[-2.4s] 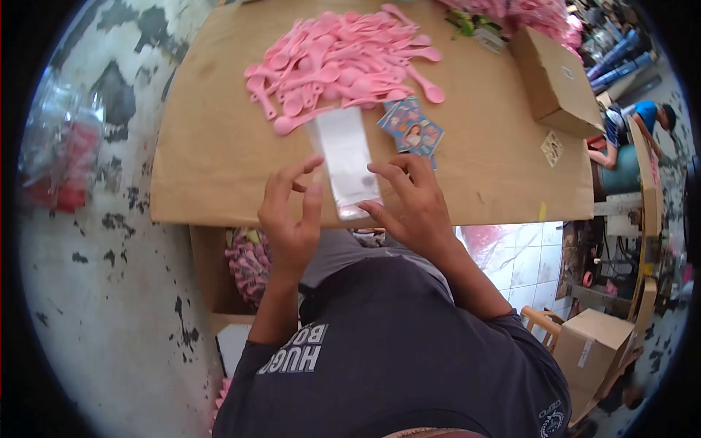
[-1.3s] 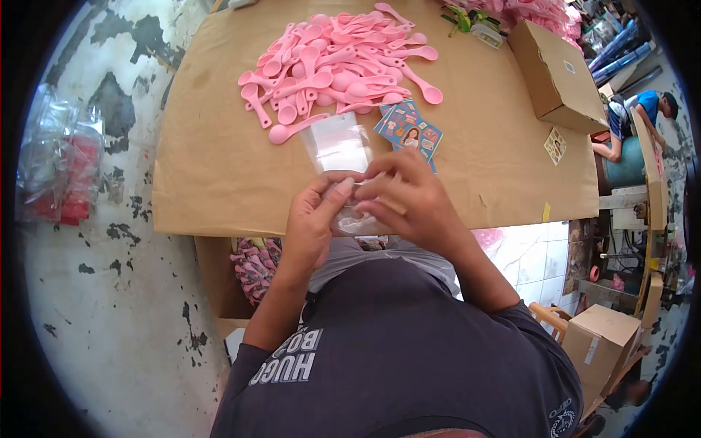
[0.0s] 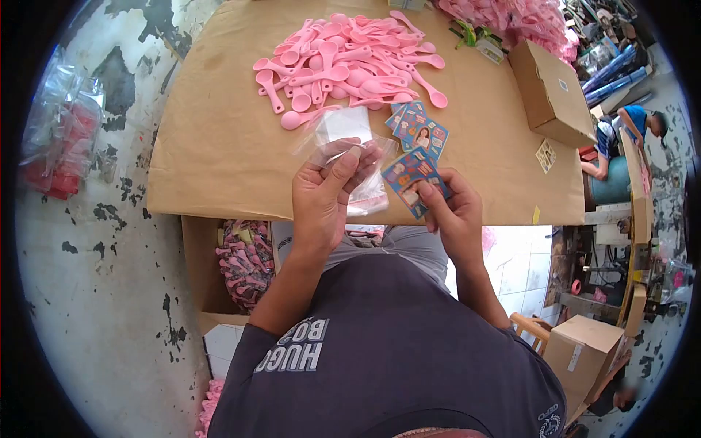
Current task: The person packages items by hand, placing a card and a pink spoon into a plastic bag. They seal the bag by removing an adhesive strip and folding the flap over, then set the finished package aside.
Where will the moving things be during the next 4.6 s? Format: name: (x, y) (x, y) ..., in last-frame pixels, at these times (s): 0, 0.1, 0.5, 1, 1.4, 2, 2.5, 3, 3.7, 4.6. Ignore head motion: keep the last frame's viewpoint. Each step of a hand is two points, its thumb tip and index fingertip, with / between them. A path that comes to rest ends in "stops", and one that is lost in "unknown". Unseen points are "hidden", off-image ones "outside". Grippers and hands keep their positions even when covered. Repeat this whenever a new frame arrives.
clear plastic bag: (345, 153) (345, 150) (381, 169) (408, 163) (386, 179) (297, 159) (310, 180) (271, 154) (344, 165) (356, 174)
blue picture card: (416, 181) (414, 174) (419, 190) (400, 160) (371, 172) (288, 154) (296, 172) (264, 154) (329, 157) (346, 162)
pink plastic spoon: (415, 48) (415, 48) (415, 48) (415, 48) (415, 48) (415, 48) (431, 77) (451, 119) (368, 169) (342, 153)
left hand: (349, 149)/(354, 137) (362, 156)/(367, 142) (398, 169)/(401, 154) (420, 171)/(420, 153) (357, 142)/(342, 96) (271, 125)/(285, 113) (279, 143)/(294, 130) (235, 136)/(249, 116) (304, 135)/(322, 107) (336, 124)/(363, 113)
right hand: (426, 180)/(421, 175) (424, 179)/(418, 177) (424, 198)/(419, 190) (422, 164)/(419, 156) (395, 181)/(401, 179) (415, 132)/(413, 124) (420, 63)/(418, 46) (459, 117)/(457, 105) (401, 178)/(402, 164) (433, 165)/(428, 141)

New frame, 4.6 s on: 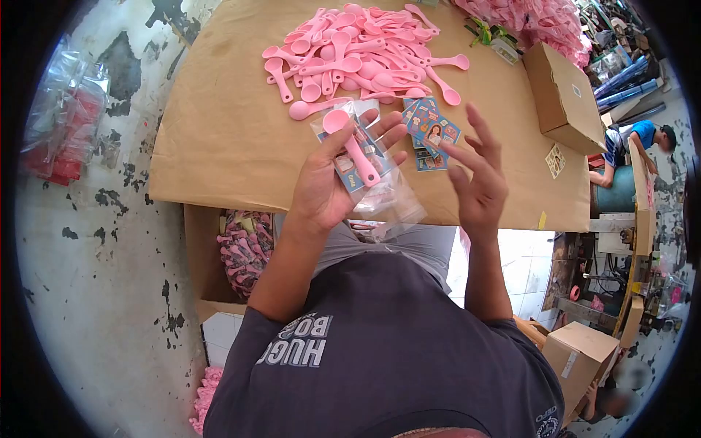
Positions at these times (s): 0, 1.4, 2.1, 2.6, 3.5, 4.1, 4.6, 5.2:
clear plastic bag: (365, 170) (405, 189) (393, 181) (408, 182) (411, 176) (298, 151) (269, 137) (269, 137)
blue picture card: (356, 157) (404, 197) (391, 185) (406, 189) (409, 179) (297, 152) (269, 139) (269, 139)
pink plastic spoon: (350, 147) hidden hidden hidden (409, 145) (293, 145) (266, 134) (266, 134)
left hand: (347, 117)/(376, 107) (415, 178)/(415, 128) (386, 156)/(389, 144) (388, 159)/(394, 147) (394, 178)/(390, 137) (263, 149)/(268, 134) (309, 151)/(311, 148) (357, 156)/(356, 156)
right hand: (445, 165)/(442, 140) (432, 137)/(435, 123) (444, 160)/(433, 154) (435, 157)/(427, 155) (423, 156)/(443, 121) (380, 186)/(382, 170) (390, 162)/(395, 156) (390, 171)/(397, 157)

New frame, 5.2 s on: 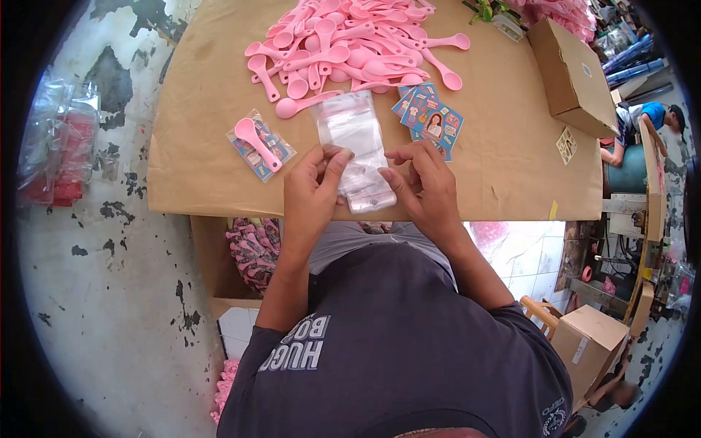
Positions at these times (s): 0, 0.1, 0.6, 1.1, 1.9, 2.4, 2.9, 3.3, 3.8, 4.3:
clear plastic bag: (355, 150) (354, 149) (347, 149) (254, 130) (335, 157) (370, 167) (389, 178) (404, 182) (398, 187) (347, 161)
blue picture card: (437, 123) (437, 123) (437, 123) (437, 123) (473, 120) (415, 175) (398, 176) (396, 168) (388, 177) (344, 154)
left hand: (349, 156)/(349, 154) (345, 151)/(349, 148) (342, 153)/(343, 144) (257, 143)/(266, 135) (343, 158)/(342, 137) (368, 173)/(366, 147) (399, 190)/(397, 167) (419, 200)/(419, 177) (368, 149)/(361, 93) (343, 132)/(351, 101)
right hand: (385, 171)/(393, 154) (386, 170)/(393, 153) (380, 174)/(382, 158) (384, 172)/(386, 163) (484, 129)/(482, 123) (429, 193)/(422, 188) (436, 197)/(437, 184) (430, 191)/(425, 177) (408, 184)/(410, 178) (390, 177)/(407, 138)

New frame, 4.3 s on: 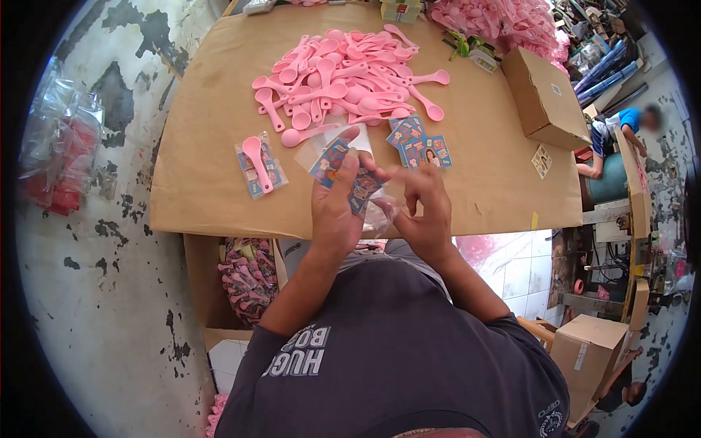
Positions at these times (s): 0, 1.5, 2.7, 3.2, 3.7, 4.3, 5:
clear plastic bag: (350, 181) (325, 176) (382, 206) (403, 193) (404, 207) (396, 210) (408, 206)
blue picture card: (347, 175) (307, 171) (376, 192) (401, 203) (400, 216) (394, 214) (406, 209)
pink plastic spoon: (430, 78) (372, 182) (370, 181) (399, 173) hidden hidden hidden
left hand: (349, 153)/(354, 129) (272, 156)/(290, 127) (363, 150)/(398, 142) (401, 182)/(400, 155) (408, 199)/(402, 147) (397, 191)/(394, 164) (386, 186)/(391, 169)
right hand: (386, 195)/(401, 159) (419, 186)/(416, 179) (397, 195)/(380, 183) (407, 198)/(414, 163) (418, 162)/(421, 145) (509, 134)/(514, 136) (427, 183)/(422, 178)

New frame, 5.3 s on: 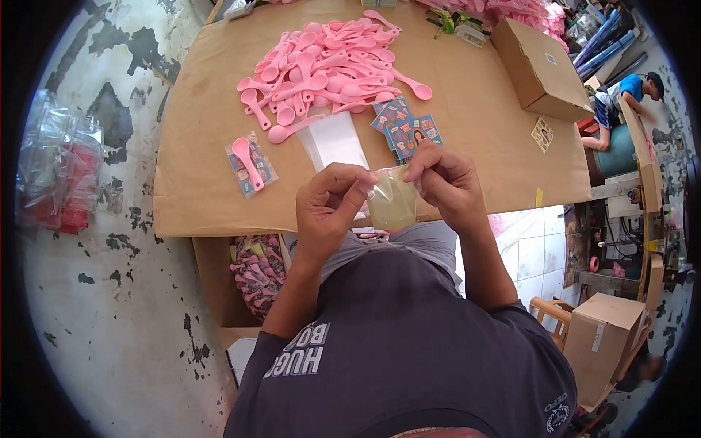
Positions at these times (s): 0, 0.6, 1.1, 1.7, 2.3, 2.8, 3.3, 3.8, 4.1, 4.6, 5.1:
clear plastic bag: (392, 197) (385, 185) (257, 144) (236, 153) stops
blue picture card: (392, 200) (385, 188) (256, 145) (236, 154) stops
pink plastic spoon: hidden (382, 161) (251, 144) (227, 148) (234, 151) stops
clear plastic bag: hidden hidden (341, 166) (336, 167) (326, 177) (319, 170) (326, 154) (354, 153) (344, 160) (361, 152) (380, 181)
blue picture card: (415, 135) (415, 135) (415, 135) (415, 135) (415, 135) (425, 131) (437, 113) (397, 153) (380, 172) (362, 150) (371, 174)
left hand: (366, 180)/(367, 175) (373, 192)/(366, 155) (243, 161)/(243, 145) (259, 166)/(258, 161) (326, 167)/(329, 153) (322, 160)/(322, 152) (331, 151)/(332, 142) (350, 144)/(351, 134) (351, 150)/(350, 139) (386, 160)/(386, 149) (359, 145)/(343, 103)
right hand: (419, 168)/(410, 173) (400, 164)/(410, 129) (371, 190)/(374, 167) (361, 172)/(364, 165) (427, 130)/(443, 108) (439, 131)/(439, 121) (445, 120)/(453, 117) (412, 161)/(412, 154) (399, 175)/(398, 167) (401, 162)/(401, 156) (391, 176)/(390, 170)

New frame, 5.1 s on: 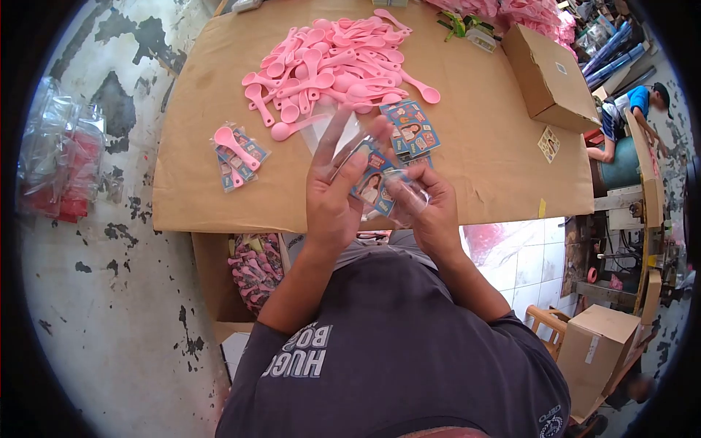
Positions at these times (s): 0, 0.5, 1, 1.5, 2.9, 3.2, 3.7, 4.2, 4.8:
clear plastic bag: (383, 186) (356, 187) (322, 165) (316, 185) (311, 157) (324, 160) (331, 158) (356, 166) (385, 174)
blue picture card: (375, 178) (352, 178) (319, 161) (307, 179) (289, 155) (308, 157) (316, 153) (335, 158) (372, 165)
pink plastic spoon: (421, 87) (421, 87) (421, 87) (414, 78) (472, 159) (395, 178) (395, 168) (388, 172) (368, 157)
left hand: (363, 149)/(349, 104) (346, 156)/(352, 121) (316, 134)/(332, 118) (287, 155)/(311, 135) (265, 139)/(282, 114) (277, 144)/(295, 113) (311, 133)/(320, 111) (346, 141)/(349, 118) (381, 149)/(392, 133)
right hand: (395, 181)/(394, 175) (373, 186)/(389, 190) (385, 198)/(388, 188) (414, 73)/(418, 58) (505, 169)/(497, 166) (436, 182)/(429, 175) (434, 176)/(431, 167) (430, 180)/(431, 173) (412, 187)/(425, 176)

